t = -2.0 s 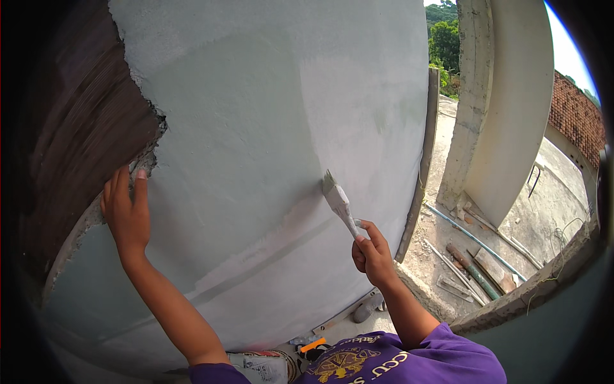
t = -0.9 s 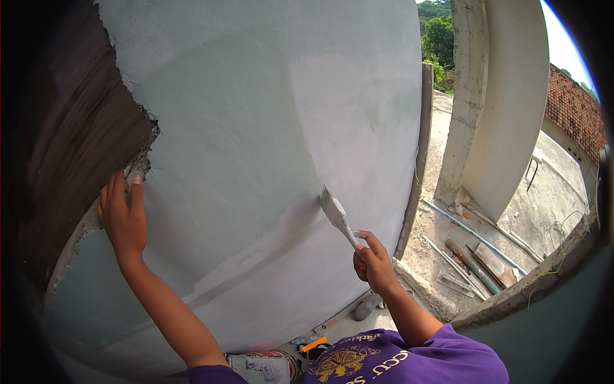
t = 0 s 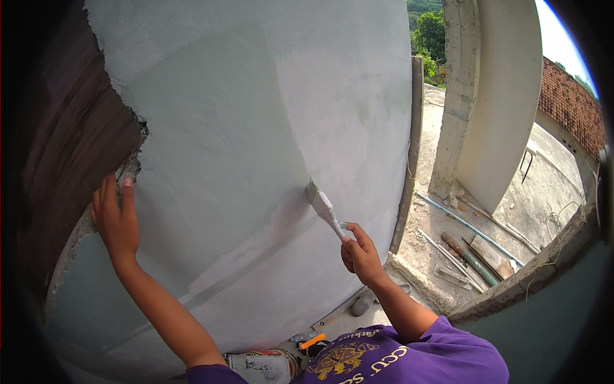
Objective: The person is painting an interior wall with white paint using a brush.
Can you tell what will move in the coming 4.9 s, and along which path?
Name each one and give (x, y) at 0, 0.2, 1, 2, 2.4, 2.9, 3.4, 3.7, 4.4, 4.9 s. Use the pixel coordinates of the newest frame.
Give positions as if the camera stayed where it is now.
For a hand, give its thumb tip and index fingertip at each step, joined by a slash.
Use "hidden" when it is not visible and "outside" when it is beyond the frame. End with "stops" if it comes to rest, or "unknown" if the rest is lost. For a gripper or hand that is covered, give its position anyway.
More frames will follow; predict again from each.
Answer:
wide paint-covered brush: (324, 208) (328, 223) (326, 203) (328, 204) (332, 221) (329, 222) (331, 231) (333, 226) (338, 231) (328, 237)
right hand: (344, 239)/(338, 229) (348, 250)/(342, 240) (348, 236)/(343, 226) (351, 239)/(345, 228) (354, 252)/(349, 244) (353, 251)/(347, 243) (351, 258)/(347, 249) (351, 250)/(347, 241) (355, 256)/(352, 248) (344, 266)/(341, 253)

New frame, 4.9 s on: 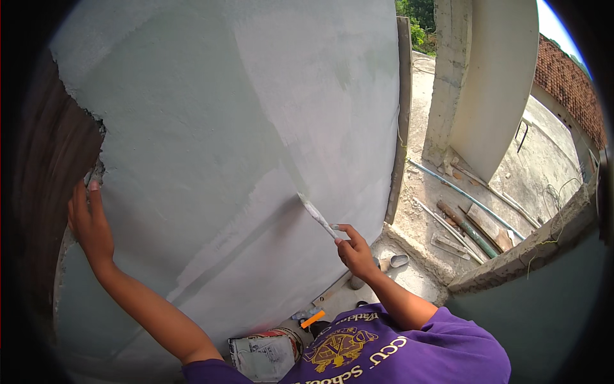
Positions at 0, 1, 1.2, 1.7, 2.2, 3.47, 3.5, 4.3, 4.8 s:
wide paint-covered brush: (316, 214) (282, 244) (318, 208) (310, 210) (301, 175) (293, 198) (292, 198) (290, 206) (290, 199)
right hand: (335, 243)/(330, 231) (310, 263)/(304, 251) (337, 236)/(334, 224) (334, 240)/(335, 218) (327, 211)/(318, 200) (317, 228)/(317, 218) (316, 228)/(316, 218) (312, 234)/(311, 222) (310, 231)/(312, 220)

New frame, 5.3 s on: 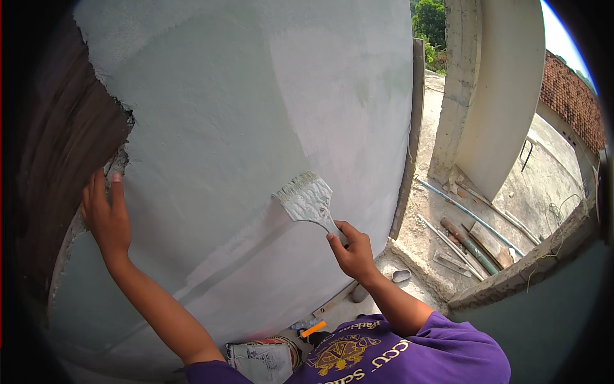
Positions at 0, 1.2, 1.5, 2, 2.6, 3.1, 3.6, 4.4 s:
wide paint-covered brush: (312, 206) (311, 199) (303, 211) (301, 214) (309, 225) (309, 222) (312, 224) (315, 210)
right hand: (330, 234)/(331, 226) (332, 229)/(332, 219) (321, 239)/(322, 229) (321, 242)/(321, 234) (330, 251)/(330, 240) (330, 249)/(330, 239) (330, 251)/(330, 241) (331, 239)/(331, 229)

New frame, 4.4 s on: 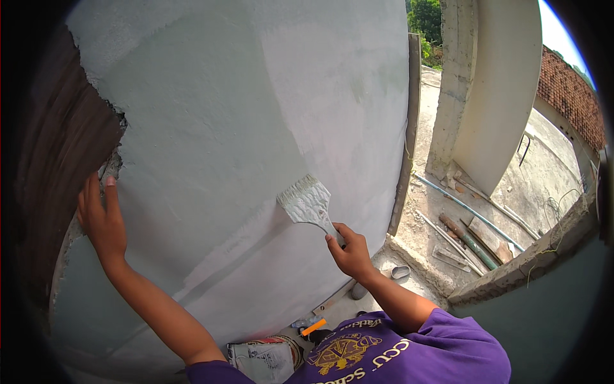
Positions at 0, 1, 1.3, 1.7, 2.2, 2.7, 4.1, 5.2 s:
wide paint-covered brush: (312, 208) (314, 226) (309, 203) (309, 220) (306, 217) (308, 212) (310, 221) (308, 233)
right hand: (329, 237)/(329, 228) (330, 251)/(329, 244) (329, 237)/(327, 230) (330, 250)/(328, 242) (328, 248)/(325, 240) (328, 244)/(327, 237) (333, 247)/(333, 236) (333, 257)/(334, 246)

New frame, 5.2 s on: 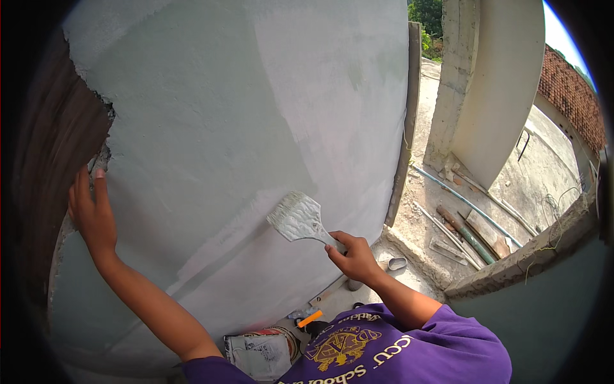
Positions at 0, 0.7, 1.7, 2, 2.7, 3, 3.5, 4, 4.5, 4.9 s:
wide paint-covered brush: (303, 224) (302, 237) (307, 220) (313, 213) (310, 218) (307, 217) (311, 198) (326, 184) (320, 189) (322, 195)
right hand: (328, 248)/(329, 237) (324, 253)/(324, 242) (330, 243)/(327, 231) (335, 237)/(334, 228) (332, 246)/(331, 238) (331, 244)/(330, 235) (334, 231)/(335, 221) (345, 219)/(348, 204) (340, 223)/(341, 206) (343, 227)/(344, 209)

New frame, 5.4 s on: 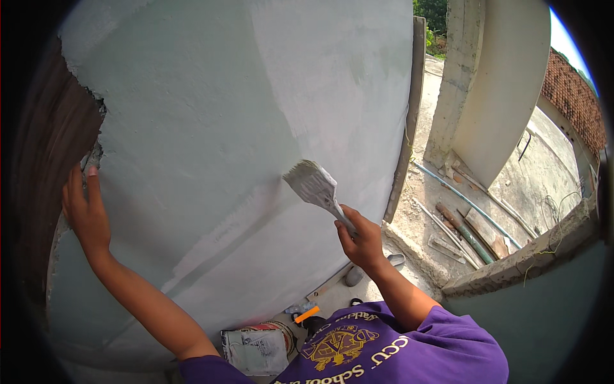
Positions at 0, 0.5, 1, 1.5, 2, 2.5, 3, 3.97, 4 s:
wide paint-covered brush: (319, 191) (319, 193) (319, 194) (311, 199) (312, 196) (314, 205) (295, 206) (308, 209) (307, 207)

